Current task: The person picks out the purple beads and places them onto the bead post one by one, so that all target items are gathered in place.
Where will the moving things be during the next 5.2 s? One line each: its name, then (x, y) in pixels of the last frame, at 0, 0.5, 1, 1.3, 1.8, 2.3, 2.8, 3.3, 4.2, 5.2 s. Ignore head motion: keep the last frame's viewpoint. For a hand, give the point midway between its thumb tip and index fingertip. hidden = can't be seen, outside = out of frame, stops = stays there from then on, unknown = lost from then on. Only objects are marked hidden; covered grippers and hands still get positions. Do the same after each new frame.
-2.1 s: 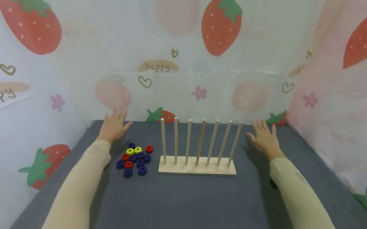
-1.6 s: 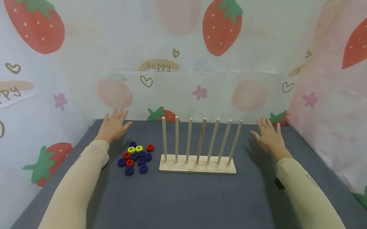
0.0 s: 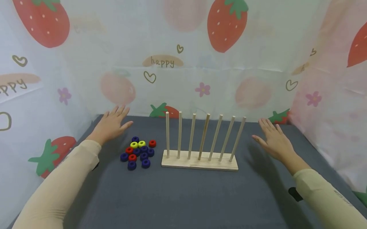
purple ring bead: (135, 139) (135, 139) (135, 139) (135, 139) (135, 139) (135, 139) (135, 139) (135, 139) (136, 139) (142, 118)
left hand: (133, 115) (134, 119) (133, 120) (134, 121) (133, 120) (133, 123) (132, 124) (133, 129) (139, 135) (145, 117)

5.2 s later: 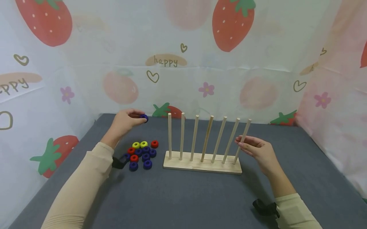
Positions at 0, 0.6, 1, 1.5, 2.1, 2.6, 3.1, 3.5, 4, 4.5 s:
purple ring bead: (144, 118) (149, 111) (154, 108) (162, 108) (167, 110) (169, 111) (170, 113) (169, 115) (170, 117) (170, 157)
left hand: (147, 118) (153, 111) (156, 108) (163, 108) (167, 109) (169, 110) (170, 112) (170, 114) (170, 117) (162, 119)

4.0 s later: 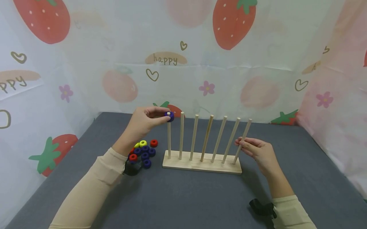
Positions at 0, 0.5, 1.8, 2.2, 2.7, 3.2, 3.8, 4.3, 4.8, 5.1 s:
purple ring bead: (169, 116) (169, 156) stops
purple ring bead: (125, 156) (125, 156) (125, 156) (125, 156) (125, 156) (124, 156) (123, 154) (122, 145) (126, 137) (130, 133)
left hand: (169, 116) (161, 118) (128, 137) (127, 143) (128, 150) (128, 152) (127, 150) (127, 141) (130, 134) (133, 130)

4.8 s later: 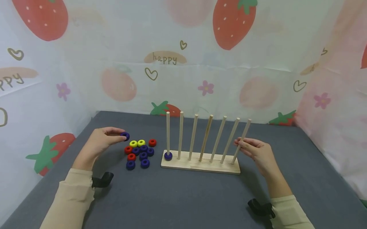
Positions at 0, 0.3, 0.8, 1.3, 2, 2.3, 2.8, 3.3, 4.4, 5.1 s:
purple ring bead: (125, 136) (129, 132) (138, 124) (143, 118) (149, 113) (152, 111) (156, 108) (161, 107) (167, 110) (168, 111)
left hand: (129, 133) (132, 129) (140, 122) (145, 116) (150, 112) (153, 110) (157, 108) (161, 106) (167, 110) (168, 111)

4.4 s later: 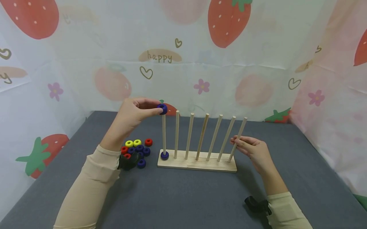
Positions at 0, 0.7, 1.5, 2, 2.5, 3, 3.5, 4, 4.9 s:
purple ring bead: (162, 109) (163, 110) (164, 152) stops
left hand: (162, 109) (164, 110) (145, 121) (138, 130) (135, 140) (135, 149) (133, 154) (131, 158) (130, 161)

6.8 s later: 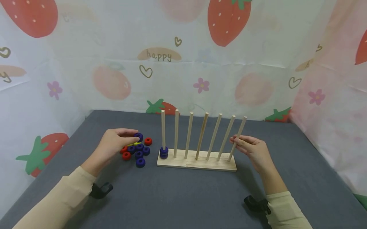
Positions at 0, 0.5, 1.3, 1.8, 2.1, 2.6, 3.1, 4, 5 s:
purple ring bead: (138, 137) (146, 125) (153, 109) (159, 105) (161, 107) (163, 109) (164, 147) stops
left hand: (141, 134) (148, 123) (154, 108) (160, 105) (162, 106) (163, 108) (153, 115) (148, 134) (144, 146)

